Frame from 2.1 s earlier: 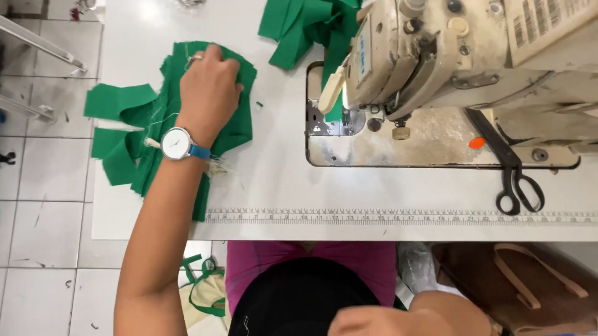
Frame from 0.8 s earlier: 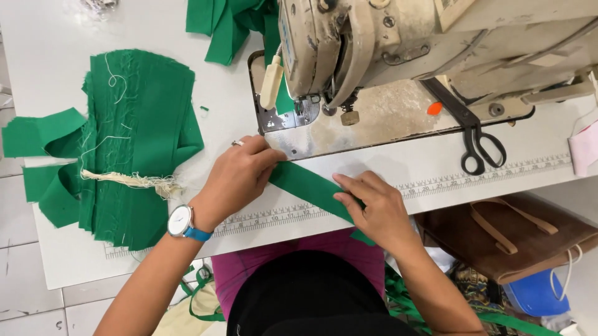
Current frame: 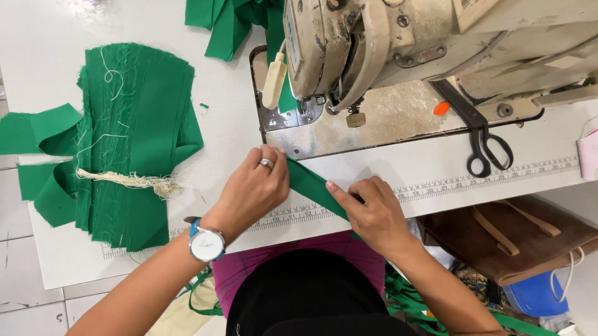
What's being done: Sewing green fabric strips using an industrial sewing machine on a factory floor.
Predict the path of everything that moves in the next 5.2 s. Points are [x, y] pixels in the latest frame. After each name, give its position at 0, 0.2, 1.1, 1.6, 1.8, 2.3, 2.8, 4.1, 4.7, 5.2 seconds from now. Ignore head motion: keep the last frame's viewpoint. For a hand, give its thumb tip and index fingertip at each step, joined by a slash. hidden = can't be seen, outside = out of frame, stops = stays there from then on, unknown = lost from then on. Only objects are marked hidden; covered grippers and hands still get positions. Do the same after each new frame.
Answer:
green fabric strip: [313, 188] [315, 191] [307, 192] [298, 188] [300, 183] [300, 180] [304, 179] [310, 186] [295, 152] [295, 144]
left hand: [275, 165]/[282, 157] [290, 175]/[292, 152] [297, 178]/[304, 154] [290, 167]/[305, 146] [291, 157]/[309, 136] [295, 150]/[309, 128] [298, 151]/[310, 126] [316, 147]/[327, 143] [310, 181]/[315, 174] [311, 172]/[318, 164]
right hand: [346, 192]/[328, 186] [343, 196]/[325, 190] [333, 145]/[304, 142] [328, 134]/[298, 128] [331, 122]/[298, 114] [327, 115]/[313, 118] [333, 123]/[304, 111] [349, 127]/[322, 110] [330, 148]/[306, 137] [331, 148]/[302, 139]

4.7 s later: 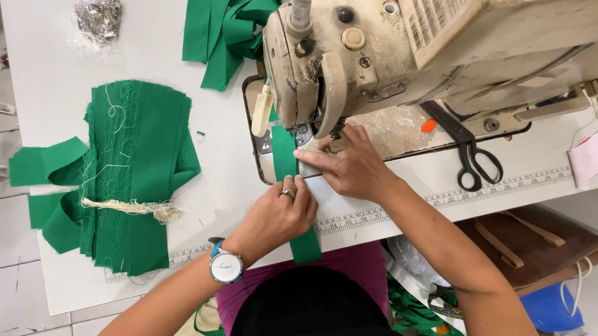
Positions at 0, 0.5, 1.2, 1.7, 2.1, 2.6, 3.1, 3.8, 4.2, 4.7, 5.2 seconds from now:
green fabric strip: [287, 170] [287, 162] [304, 188] [287, 145] [289, 154] [285, 139] [282, 135] [285, 140] [283, 129] [284, 133] [284, 122]
left hand: [302, 197]/[307, 190] [303, 188]/[310, 180] [305, 152]/[306, 144] [308, 175]/[311, 168] [313, 186]/[318, 181] [309, 165]/[308, 159] [303, 164]/[308, 158] [303, 170]/[306, 165] [299, 158]/[304, 152] [298, 168]/[303, 159] [296, 163]/[299, 144]
right hand: [321, 164]/[297, 155] [322, 164]/[294, 157] [332, 150]/[303, 137] [331, 151]/[302, 143] [327, 163]/[298, 158] [323, 153]/[295, 144] [331, 149]/[300, 140] [324, 157]/[296, 149] [327, 152]/[296, 138] [326, 159]/[300, 155] [328, 156]/[300, 149]

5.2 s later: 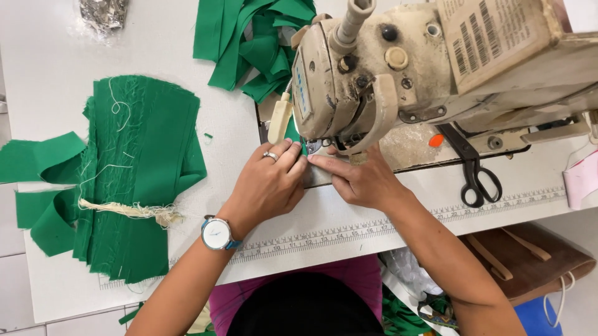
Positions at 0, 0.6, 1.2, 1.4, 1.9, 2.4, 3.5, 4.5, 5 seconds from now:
green fabric strip: hidden hidden [152, 177] [273, 247] [312, 230] [313, 223] [288, 233] [295, 220] [298, 217]
left hand: [303, 176]/[308, 157] [269, 141]/[271, 126] [156, 159]/[155, 158] [279, 246]/[256, 216] [277, 211]/[280, 204] [280, 187]/[281, 191] [304, 197]/[301, 171] [302, 181]/[298, 149] [304, 175]/[300, 147]
right hand: [335, 170]/[308, 162] [338, 170]/[316, 163] [334, 192]/[318, 183] [290, 291]/[280, 239] [338, 228]/[333, 223] [341, 224]/[328, 218] [331, 184]/[310, 171] [335, 157]/[313, 148] [340, 158]/[324, 147]

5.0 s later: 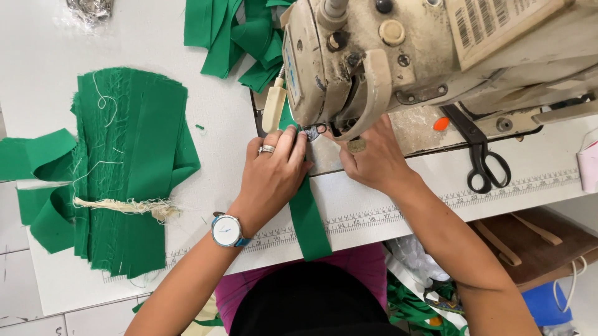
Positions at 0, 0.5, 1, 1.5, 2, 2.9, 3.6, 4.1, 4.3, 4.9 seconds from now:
green fabric strip: [303, 203] [305, 213] [294, 163] [295, 155] [315, 201] [294, 156] [290, 133] [292, 143] stops
left hand: [308, 161]/[304, 133] [316, 179]/[318, 172] [312, 192]/[315, 184] [317, 178]/[318, 173] [312, 160]/[314, 158] [317, 194]/[318, 185] [316, 159]/[313, 153] [316, 177]/[323, 169] [312, 190]/[318, 183] [310, 181]/[315, 175]
right hand: [344, 143]/[327, 132] [347, 140]/[342, 142] [336, 161]/[305, 158] [334, 159]/[304, 156] [339, 157]/[308, 147] [336, 163]/[307, 162] [336, 151]/[308, 142] [336, 153]/[306, 146] [335, 158]/[307, 155] [332, 162]/[306, 160]

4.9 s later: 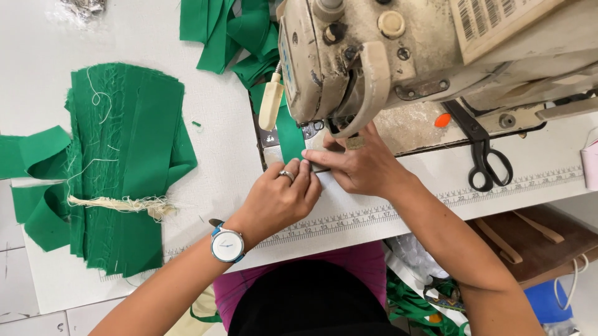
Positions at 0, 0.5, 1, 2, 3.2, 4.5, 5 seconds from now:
green fabric strip: [291, 142] [286, 124] [289, 132] [288, 113] [281, 110] stops
green fabric strip: hidden hidden hidden hidden [149, 139] [318, 212] [319, 198]
left hand: [309, 178]/[314, 172] [306, 150]/[311, 144] [306, 164]/[312, 156] [297, 159]/[306, 132] [154, 134]/[149, 130] [289, 203]/[295, 173] [277, 164]/[284, 167]
right hand: [331, 159]/[304, 157] [339, 153]/[310, 144] [335, 156]/[306, 149] [338, 153]/[307, 147] [340, 150]/[318, 146] [344, 219]/[341, 225] [346, 202]/[335, 186]

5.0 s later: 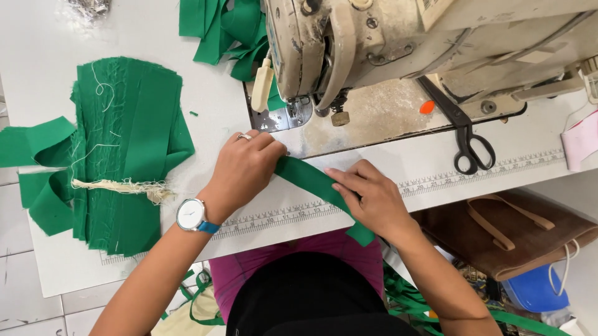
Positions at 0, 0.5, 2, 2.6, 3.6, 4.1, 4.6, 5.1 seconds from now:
green fabric strip: [313, 182] [314, 185] [286, 195] [286, 192] [289, 184] [294, 186] [284, 144] [290, 143]
left hand: [272, 152]/[279, 154] [284, 157]/[288, 152] [301, 171]/[300, 151] [300, 164]/[300, 144] [298, 152]/[295, 129] [300, 148]/[309, 137] [300, 170]/[304, 164] [309, 169]/[312, 162]
right hand: [338, 185]/[327, 170] [339, 191]/[322, 179] [327, 136]/[298, 139] [326, 130]/[290, 123] [332, 118]/[333, 131] [332, 117]/[339, 132] [329, 135]/[305, 129] [323, 147]/[298, 148]

